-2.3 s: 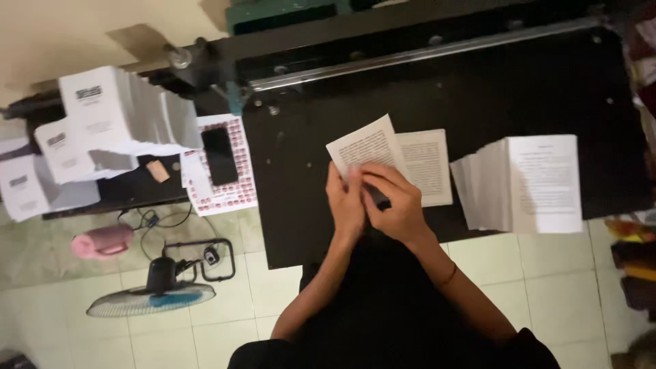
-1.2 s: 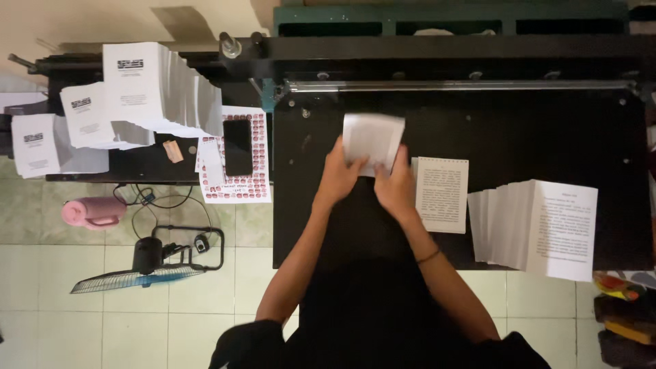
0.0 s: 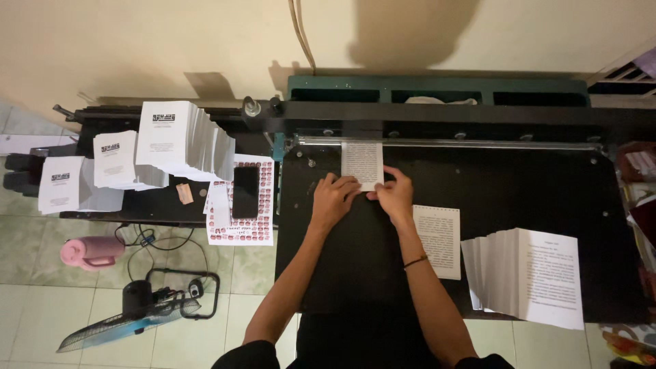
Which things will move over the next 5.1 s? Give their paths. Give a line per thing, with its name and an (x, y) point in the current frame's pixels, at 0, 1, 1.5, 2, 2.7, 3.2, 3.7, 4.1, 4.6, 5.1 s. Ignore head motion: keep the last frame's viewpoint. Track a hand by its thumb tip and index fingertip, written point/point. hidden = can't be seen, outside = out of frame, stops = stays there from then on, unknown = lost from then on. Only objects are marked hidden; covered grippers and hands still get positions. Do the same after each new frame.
small bundle of printed pages: (362, 165) (362, 164) (362, 164) (363, 164) (380, 222) (383, 223) (388, 224) (390, 224) (418, 232) (448, 247)
left hand: (359, 191)/(358, 188) (352, 191)/(353, 189) (352, 191)/(352, 190) (353, 192)/(351, 189) (377, 224)/(376, 217) (385, 227)/(380, 219) (391, 227)/(389, 218) (393, 228)/(391, 219) (402, 232)/(386, 215) (420, 255)/(408, 229)
right hand: (377, 186)/(381, 167) (377, 183)/(386, 165) (377, 183)/(386, 165) (377, 180)/(389, 168) (392, 251)/(398, 239) (396, 252)/(403, 239) (400, 254)/(405, 239) (401, 254)/(408, 241) (436, 249)/(445, 259) (445, 262)/(461, 247)

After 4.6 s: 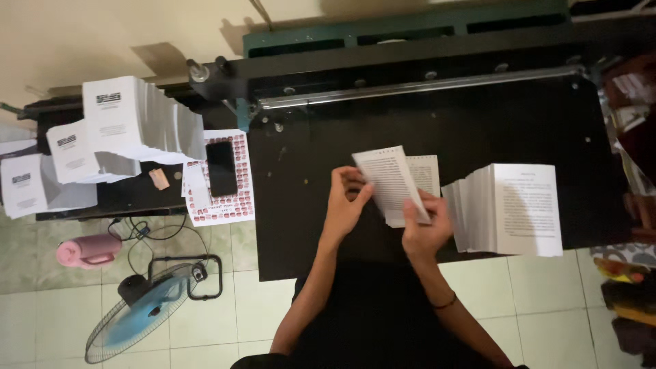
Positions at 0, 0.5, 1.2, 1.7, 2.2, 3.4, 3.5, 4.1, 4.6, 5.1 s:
small bundle of printed pages: (391, 184) (424, 196) (414, 193) stops
small bundle of printed pages: (527, 209) (527, 209) (527, 209) (527, 209) (527, 206) (417, 178) (369, 180) (343, 173) (333, 134) (333, 122)
left hand: (372, 186)/(356, 171) (395, 207)/(382, 183) (408, 219)/(388, 181) (402, 211)/(386, 179) (402, 211)/(384, 180) (413, 221)/(404, 194) (375, 190)/(364, 178) (335, 184)/(332, 173) (337, 165)/(331, 149) (333, 152)/(333, 145)
right hand: (407, 199)/(418, 208) (419, 211)/(434, 194) (415, 207)/(444, 182) (510, 207)/(517, 201) (506, 211)/(520, 203) (395, 225)/(396, 204) (367, 217)/(374, 199) (352, 186)/(356, 174) (346, 146)/(355, 131) (345, 137)/(353, 114)

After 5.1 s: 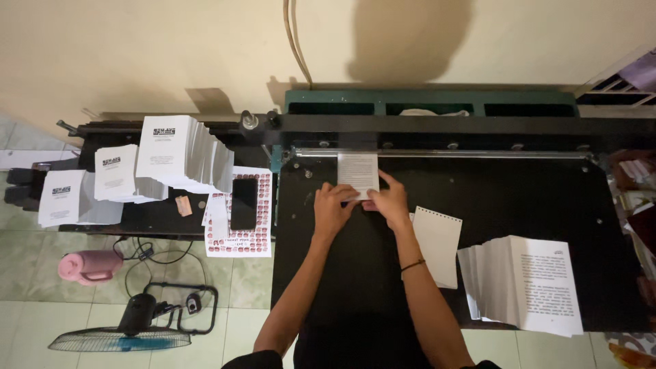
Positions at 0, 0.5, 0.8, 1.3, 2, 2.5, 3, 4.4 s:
small bundle of printed pages: (358, 175) (357, 176) (357, 176) (358, 177) (359, 176) (358, 175) (371, 204) (434, 241)
left hand: (356, 204)/(357, 198) (350, 203)/(352, 198) (350, 202)/(350, 199) (360, 202)/(361, 201) (349, 201)/(350, 201) (349, 201)/(351, 201) (351, 205)/(334, 198) (429, 269)/(407, 247)
right hand: (369, 191)/(377, 171) (371, 195)/(379, 172) (371, 196)/(378, 172) (371, 196)/(378, 177) (372, 196)/(379, 176) (372, 195)/(379, 176) (380, 227)/(390, 208) (439, 251)/(463, 234)

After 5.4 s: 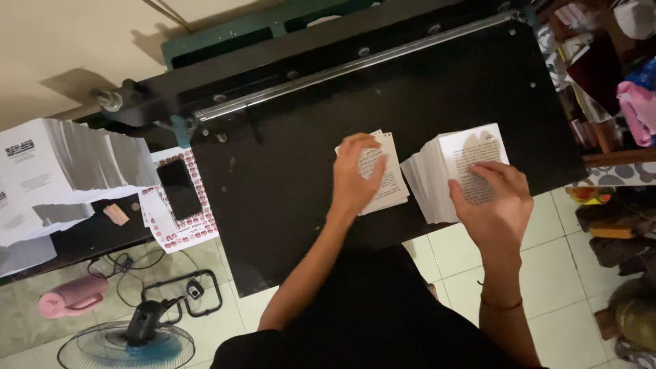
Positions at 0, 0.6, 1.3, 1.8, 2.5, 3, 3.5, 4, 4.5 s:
small bundle of printed pages: (473, 167) (476, 165) (332, 186) (301, 198) (293, 164) (274, 130) (271, 121) (272, 122) (282, 162)
left hand: (384, 158)/(378, 147) (403, 174)/(405, 168) (320, 191)/(318, 187) (296, 203)/(288, 200) (292, 183)/(280, 174) (279, 164)/(258, 143) (273, 151)/(272, 149) (271, 153)/(268, 152) (260, 162)/(235, 161)
right hand: (450, 183)/(469, 171) (473, 181)/(474, 169) (333, 207)/(351, 183) (301, 201)/(302, 196) (307, 184)/(309, 168) (293, 140)/(301, 117) (286, 130)/(292, 108) (291, 136)/(294, 116) (299, 187)/(307, 163)

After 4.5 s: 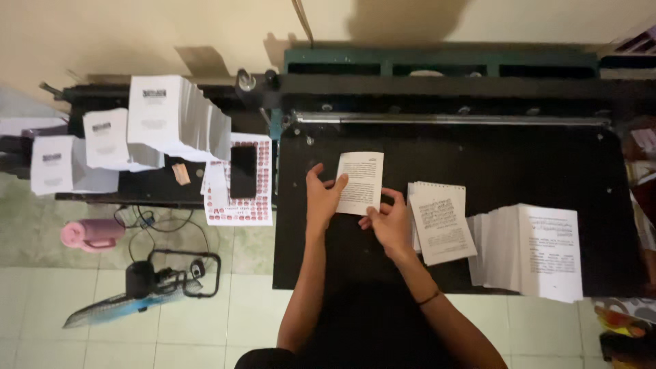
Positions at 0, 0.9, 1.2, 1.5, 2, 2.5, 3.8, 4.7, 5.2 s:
small bundle of printed pages: (360, 182) (366, 211) (369, 195) (362, 161) (362, 145) (361, 143) (362, 143) (363, 160) (383, 201)
left hand: (348, 176)/(321, 168) (364, 214)/(360, 210) (363, 204)/(358, 195) (360, 173)/(345, 165) (354, 177)/(359, 167) (355, 171)/(357, 164) (356, 171)/(359, 162) (332, 160)/(322, 151) (384, 205)/(378, 195)
right hand: (371, 209)/(383, 190) (367, 212)/(372, 211) (375, 208)/(379, 200) (373, 176)/(389, 160) (371, 155)/(382, 143) (374, 161)/(383, 137) (374, 164)/(386, 137) (377, 183)/(386, 164) (397, 233)/(409, 213)

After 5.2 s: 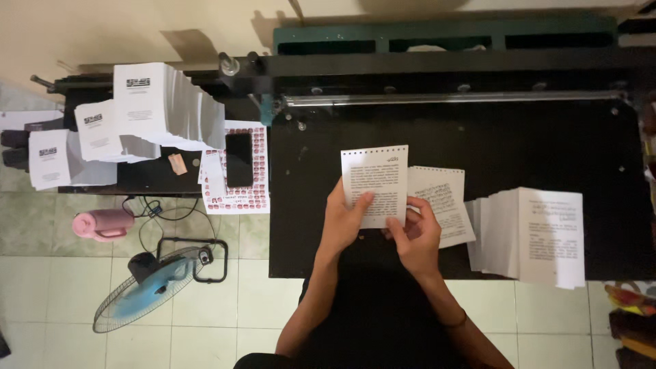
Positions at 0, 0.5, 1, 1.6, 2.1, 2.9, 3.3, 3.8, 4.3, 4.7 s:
small bundle of printed pages: (374, 187) (443, 213) (439, 212) stops
small bundle of printed pages: (550, 237) (550, 237) (550, 237) (550, 237) (550, 237) (555, 229) (551, 236) (403, 203) (369, 207) (367, 206)
left hand: (373, 190)/(367, 181) (406, 209)/(392, 191) (430, 211)/(407, 193) (439, 186)/(434, 175) (450, 189)/(448, 173) (453, 196)/(451, 179) (463, 207)/(464, 196) (397, 207)/(396, 200) (365, 206)/(359, 202) (361, 205)/(357, 204)
right hand: (388, 219)/(401, 198) (450, 235)/(454, 250) (436, 220)/(466, 200) (424, 242)/(466, 197) (527, 238)/(583, 217) (537, 240)/(557, 231) (567, 253)/(572, 240) (416, 217)/(445, 200) (366, 205)/(372, 204) (369, 206)/(371, 204)

